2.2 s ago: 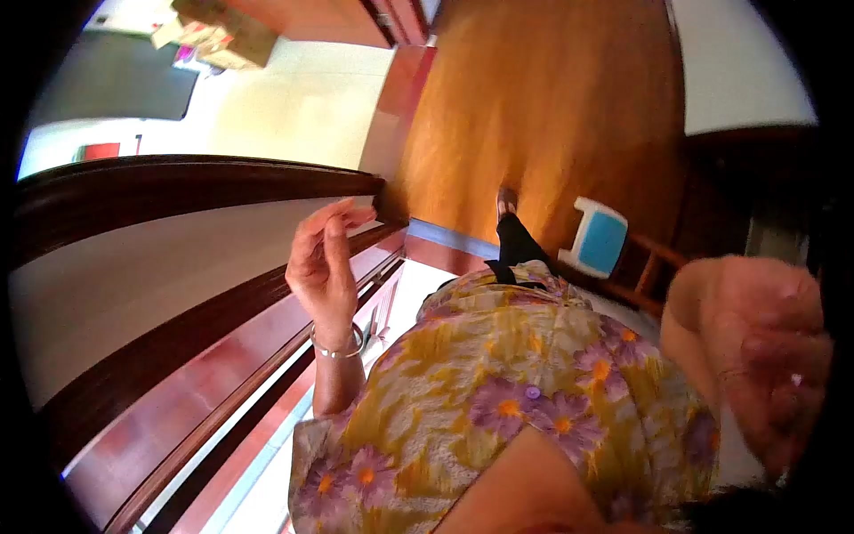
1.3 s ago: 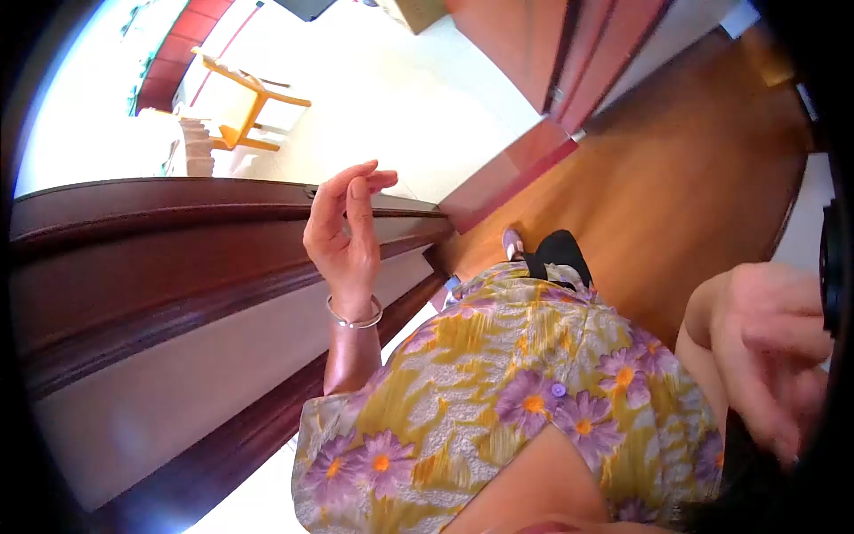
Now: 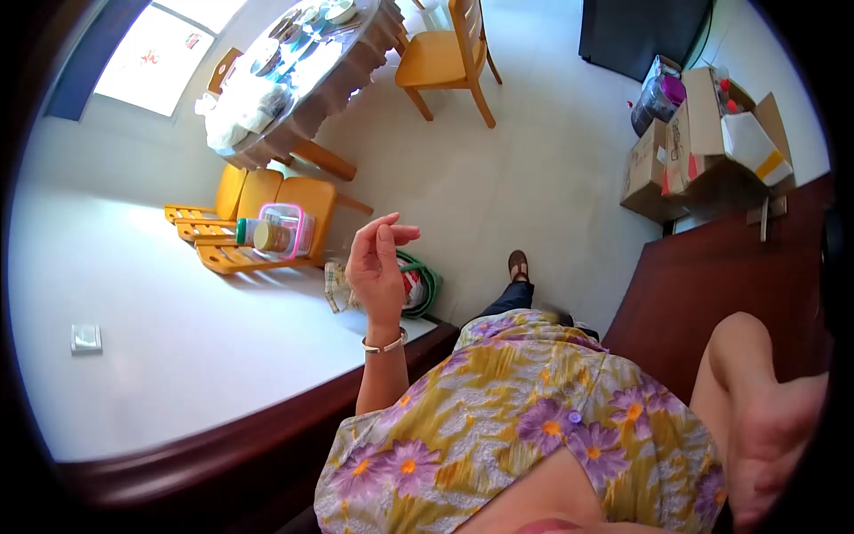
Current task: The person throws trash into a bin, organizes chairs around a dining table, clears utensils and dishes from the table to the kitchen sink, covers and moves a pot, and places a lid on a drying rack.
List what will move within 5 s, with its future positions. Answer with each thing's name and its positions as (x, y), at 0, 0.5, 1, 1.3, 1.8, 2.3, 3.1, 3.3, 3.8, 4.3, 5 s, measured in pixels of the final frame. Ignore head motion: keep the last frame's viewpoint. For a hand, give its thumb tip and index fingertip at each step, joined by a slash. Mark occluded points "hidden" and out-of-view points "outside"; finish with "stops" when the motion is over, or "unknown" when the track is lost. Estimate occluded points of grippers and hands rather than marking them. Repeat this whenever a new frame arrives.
left hand: (388, 227)/(397, 216) (450, 21)/(457, 20) outside outside outside outside outside outside outside outside outside/(351, 2)

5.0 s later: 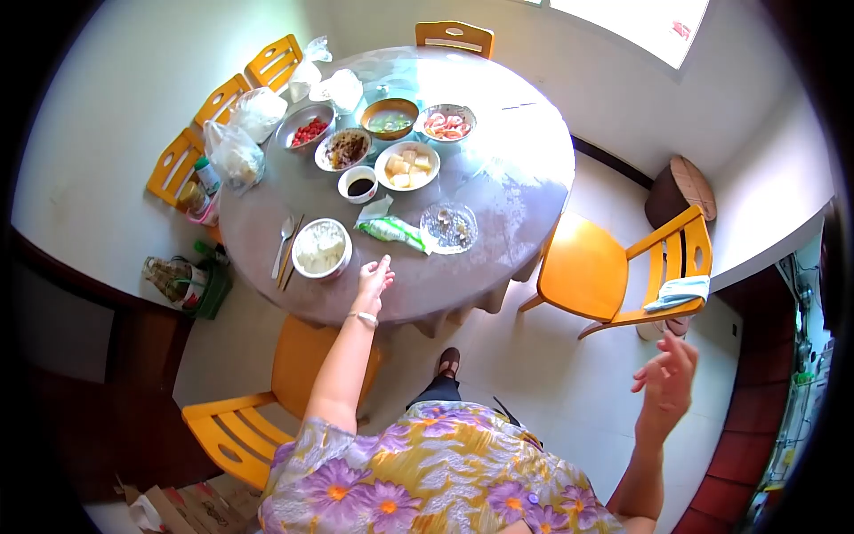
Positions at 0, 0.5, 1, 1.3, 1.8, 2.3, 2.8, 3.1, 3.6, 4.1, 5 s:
green and white plastic packet: (394, 232) (397, 256) (568, 297) (663, 372) (711, 403) (737, 369) (760, 365) (750, 368) (719, 371) (699, 365) (687, 325)
trash bin with pink lid: (666, 326) (666, 326) (666, 326) (666, 326) (666, 326) (666, 326) (666, 326) (666, 326) (666, 326) (666, 313) (687, 308)
left hand: (385, 257)/(384, 263) (385, 249)/(383, 250) (554, 296)/(553, 294) (666, 360)/(665, 353) (710, 405)/(707, 397) (753, 368)/(749, 367) (770, 354)/(766, 363) (756, 352)/(753, 360) (718, 330)/(716, 327) (694, 328)/(693, 327) (703, 311)/(707, 305)
right hand: (658, 370)/(669, 343) (616, 300)/(615, 284) (598, 293)/(608, 264) (674, 374)/(673, 362) (724, 396)/(723, 394) (738, 374)/(733, 371) (763, 374)/(756, 369) (754, 372)/(749, 371) (723, 373)/(720, 377) (703, 368)/(702, 371) (691, 327)/(688, 331)

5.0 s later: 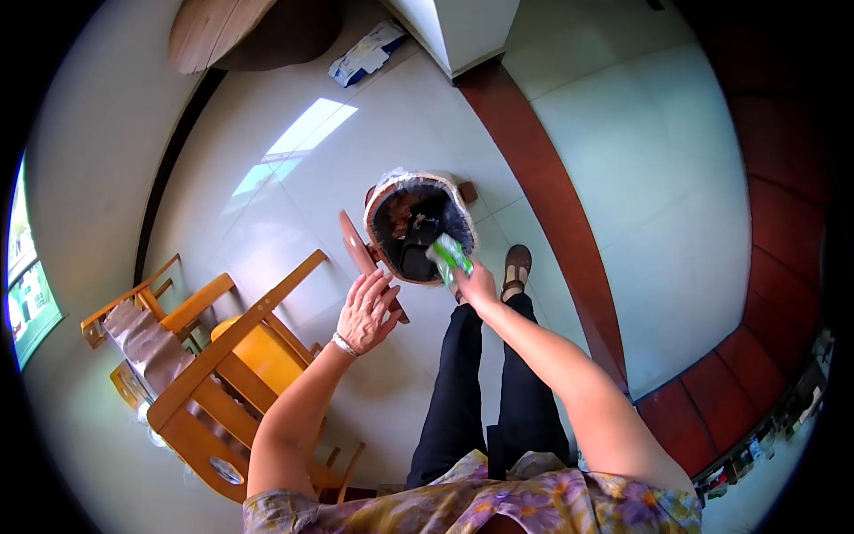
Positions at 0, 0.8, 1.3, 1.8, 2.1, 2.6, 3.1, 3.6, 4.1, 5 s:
trash bin with pink lid: (416, 230) (423, 226) (420, 228) (417, 167) (406, 151) stops
left hand: (399, 311)/(398, 287) (468, 268)/(470, 246) (408, 263)/(417, 272) (405, 189)/(386, 200) (380, 174)/(348, 173) (411, 276)/(388, 258) (405, 412)/(403, 401) (668, 410)/(662, 386) (657, 236)/(627, 219) outside/(636, 0)
right hand: (456, 268)/(466, 264) (540, 329)/(536, 331) (535, 372)/(535, 363) (533, 367)/(533, 359) (531, 369)/(531, 362) (521, 388)/(523, 377) (582, 397)/(578, 387) (733, 329)/(728, 328) unknown

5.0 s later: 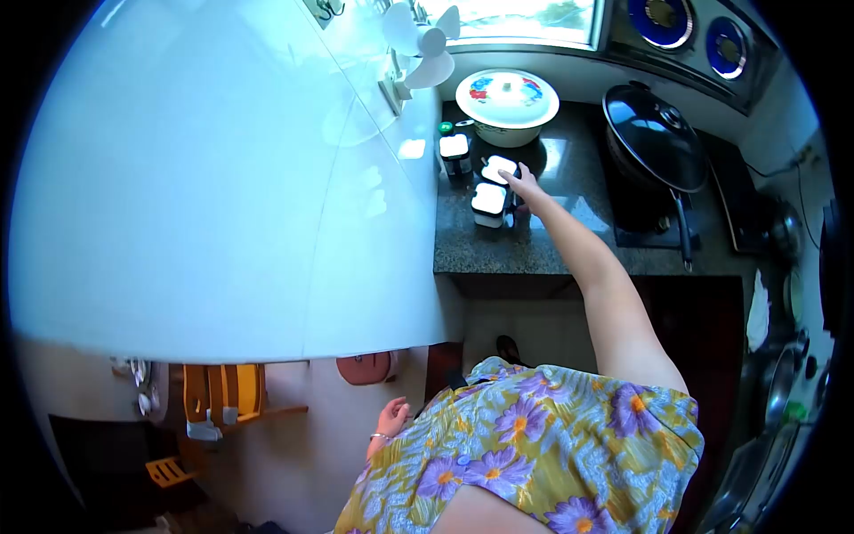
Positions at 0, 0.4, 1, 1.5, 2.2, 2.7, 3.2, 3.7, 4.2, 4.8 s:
seasoning jar with white lid: (499, 172) (472, 179) (461, 181) (461, 181) (456, 175) (444, 175) (444, 175) (444, 175) (444, 175) hidden
seasoning jar with white lid: (488, 204) (488, 204) (462, 220) (452, 214) (452, 214) (452, 214) (452, 214) (450, 208) (454, 200) hidden
left hand: (403, 405)/(401, 399) (419, 412)/(416, 408) (437, 405)/(433, 401) (443, 423)/(438, 420) (439, 422)/(435, 419) (436, 420)/(432, 418) (438, 418)/(434, 415) (437, 418)/(432, 414) (428, 439)/(426, 434) (356, 503)/(354, 499)
right hand: (498, 174)/(521, 165) (475, 185)/(491, 172) (471, 233)/(485, 201) (479, 209)/(485, 185) (476, 180)/(476, 170) (455, 156)/(455, 159) (480, 156)/(481, 146) (447, 229)/(460, 198) (475, 221)/(481, 191) (425, 411)/(427, 404)

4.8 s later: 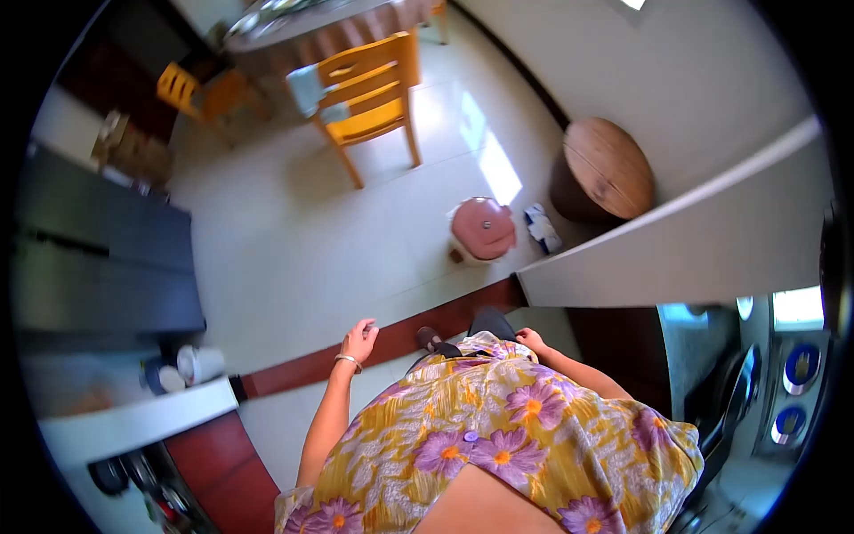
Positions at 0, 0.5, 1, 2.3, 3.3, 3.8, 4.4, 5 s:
left hand: (377, 330)/(372, 322) (320, 355)/(318, 353) (276, 318)/(282, 322) (163, 221)/(164, 225) (181, 113)/(184, 115) (207, 106)/(210, 109) (256, 80)/(257, 89) (318, 102)/(317, 119)
right hand: (518, 334)/(520, 330) (433, 252)/(433, 255) (301, 154)/(303, 159) (187, 117)/(189, 120) (193, 143)/(195, 145) (211, 143)/(218, 148) (296, 77)/(313, 92) (380, 40)/(389, 52)

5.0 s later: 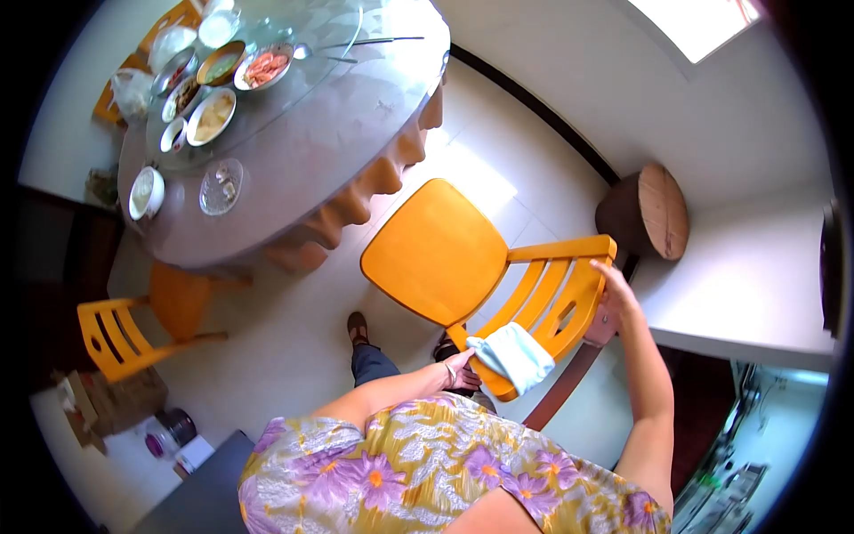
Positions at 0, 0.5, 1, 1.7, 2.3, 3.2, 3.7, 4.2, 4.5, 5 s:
wooden chair with blue cloth: (487, 274) (490, 280) (484, 286) (439, 234) (441, 222) stops
pair of dark chopsticks: (380, 40) (380, 40) (380, 40) (380, 40) (380, 40) (438, 43) (372, 29) (352, 65) (275, 99) (153, 264)
metal ladle: (323, 55) (323, 55) (323, 55) (323, 55) (323, 55) (323, 55) (323, 55) (337, 55) (235, 105) (130, 297)
left hand: (475, 346)/(481, 362) (470, 338)/(483, 341) (425, 340)/(442, 344) (359, 265)/(374, 272) (302, 298)/(315, 307) (344, 52)/(361, 58) (336, 96)/(344, 96) (262, 289)/(271, 287) (264, 392)/(271, 389) (202, 436)/(205, 430)
right hand: (594, 268)/(590, 270) (591, 266)/(588, 263) (589, 229)/(586, 230) (456, 156)/(460, 161) (406, 46)/(420, 33) (425, 34)/(428, 46) (372, 33)/(377, 34) (353, 66)/(358, 71) (263, 125)/(274, 136) (141, 295)/(148, 300)

